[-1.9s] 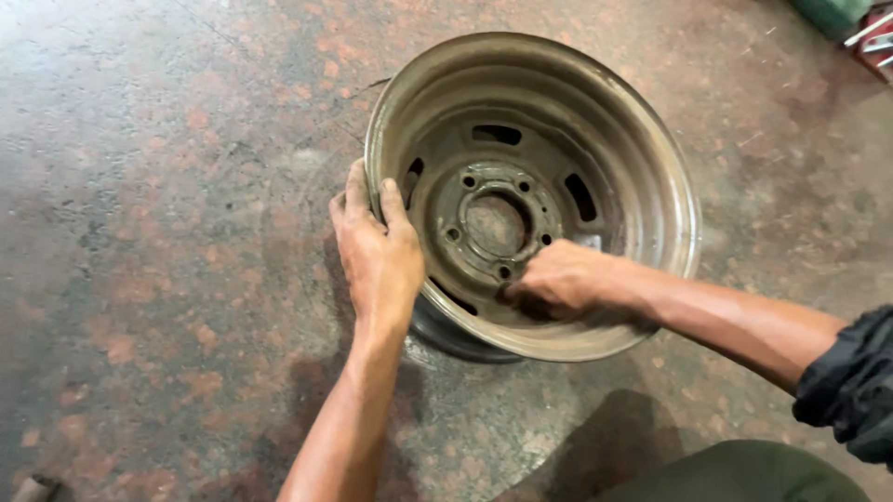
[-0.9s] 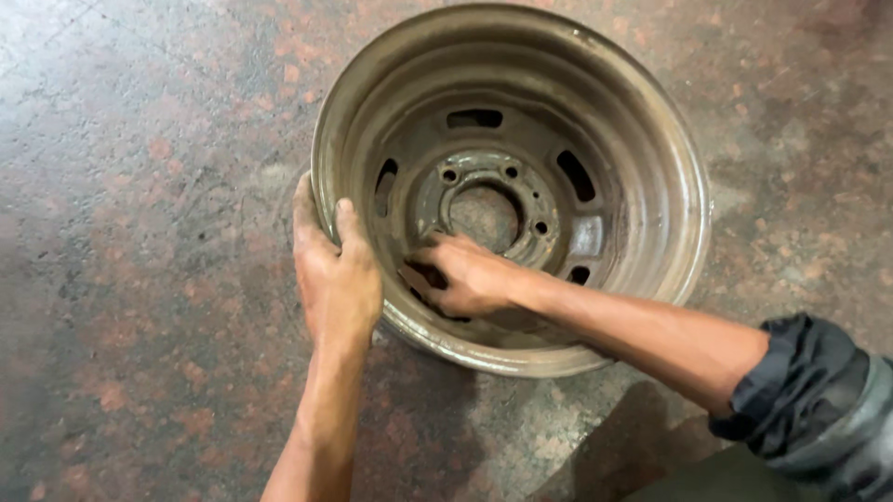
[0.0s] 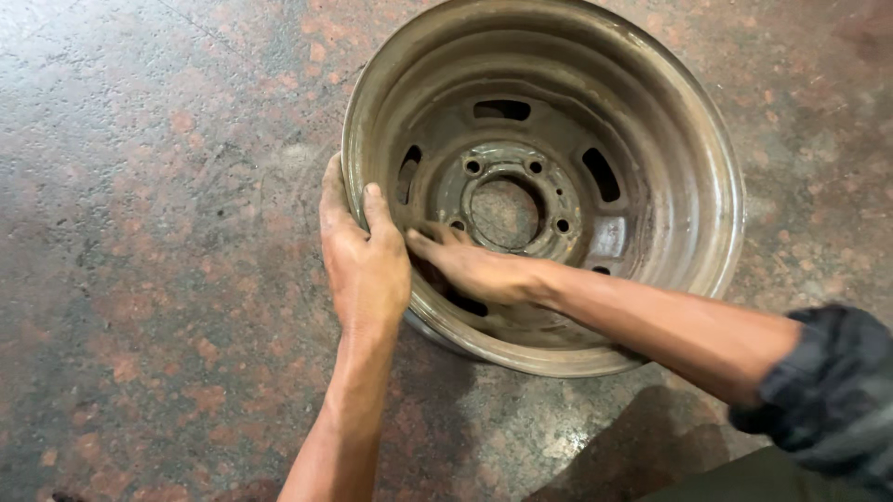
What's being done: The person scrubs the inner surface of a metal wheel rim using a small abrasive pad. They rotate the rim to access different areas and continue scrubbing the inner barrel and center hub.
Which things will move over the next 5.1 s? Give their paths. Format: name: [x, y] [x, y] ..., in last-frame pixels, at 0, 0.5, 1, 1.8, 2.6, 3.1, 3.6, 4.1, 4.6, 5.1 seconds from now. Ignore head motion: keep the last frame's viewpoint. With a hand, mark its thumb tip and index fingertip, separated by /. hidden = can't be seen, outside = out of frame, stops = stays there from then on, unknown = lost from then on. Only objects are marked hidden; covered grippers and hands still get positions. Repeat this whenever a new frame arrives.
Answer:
metal wheel rim: [541, 187] [542, 188] [541, 198] [526, 192] [543, 195] [560, 195] [557, 222] [550, 219] [545, 222] [547, 231]
left hand: [371, 185]/[333, 158] [358, 181]/[340, 157] [344, 187]/[342, 161] [335, 186]/[332, 158] [355, 188]/[350, 160] [367, 188]/[354, 167] [354, 209]/[354, 203] [335, 207]/[354, 199] [335, 207]/[346, 195] [334, 208]/[337, 186]
right hand: [414, 241]/[412, 226] [399, 221]/[391, 217] [388, 196]/[365, 193] [453, 300]/[416, 261] [399, 186]/[390, 173] [414, 210]/[402, 186] [478, 347]/[434, 313] [438, 320]/[408, 268] [455, 326]/[417, 278] [457, 326]/[423, 286]

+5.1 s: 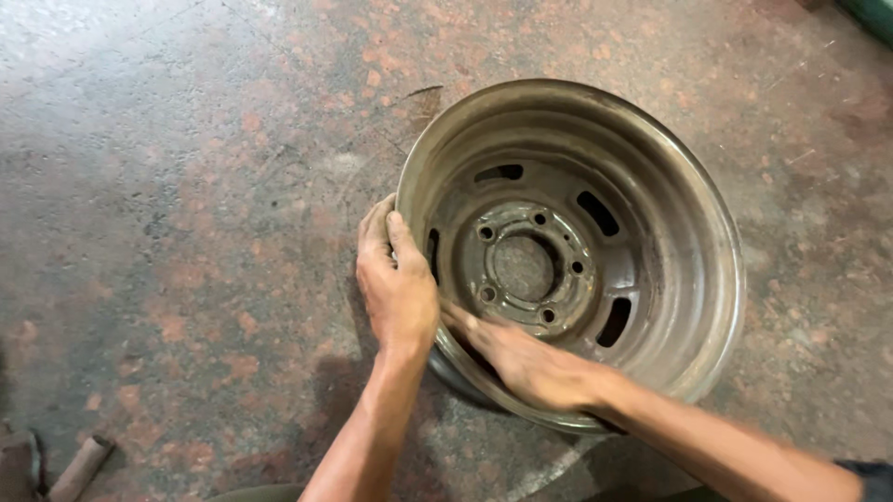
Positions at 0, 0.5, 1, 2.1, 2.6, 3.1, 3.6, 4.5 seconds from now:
metal wheel rim: [569, 257] [572, 259] [566, 258] [578, 245] [582, 243] [605, 266] [590, 240] [569, 265]
left hand: [392, 216]/[393, 196] [391, 214]/[391, 194] [385, 216]/[387, 199] [185, 342]/[161, 303] [189, 311]/[165, 281] [60, 333]/[32, 302] [160, 277]/[126, 253] [387, 203]/[381, 184]
right hand: [480, 328]/[451, 289] [495, 342]/[452, 303] [458, 316]/[435, 266] [472, 360]/[453, 304] [465, 354]/[450, 303] [480, 370]/[461, 315] [472, 334]/[457, 290] [423, 178]/[446, 145]

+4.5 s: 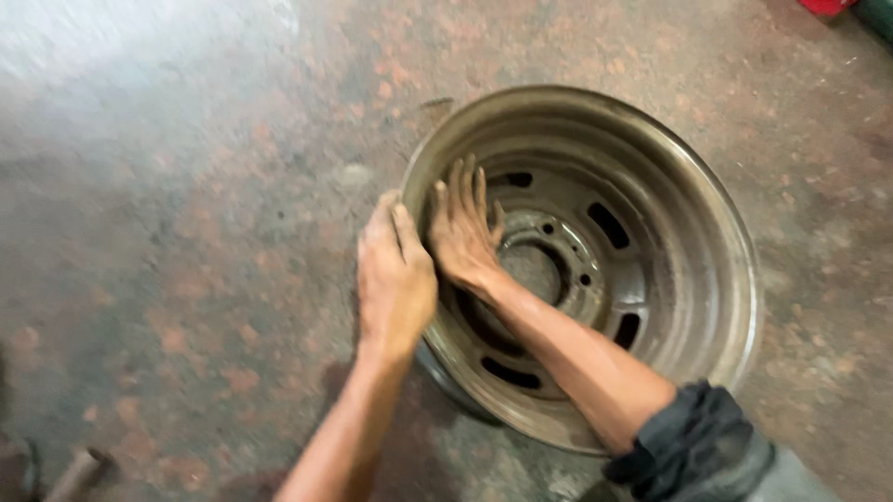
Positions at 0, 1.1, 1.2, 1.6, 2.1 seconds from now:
metal wheel rim: [576, 268] [560, 252] stops
right hand: [435, 185]/[457, 155] [520, 152]/[549, 131] [496, 163]/[526, 140] [479, 201]/[504, 144] [481, 212]/[460, 168]

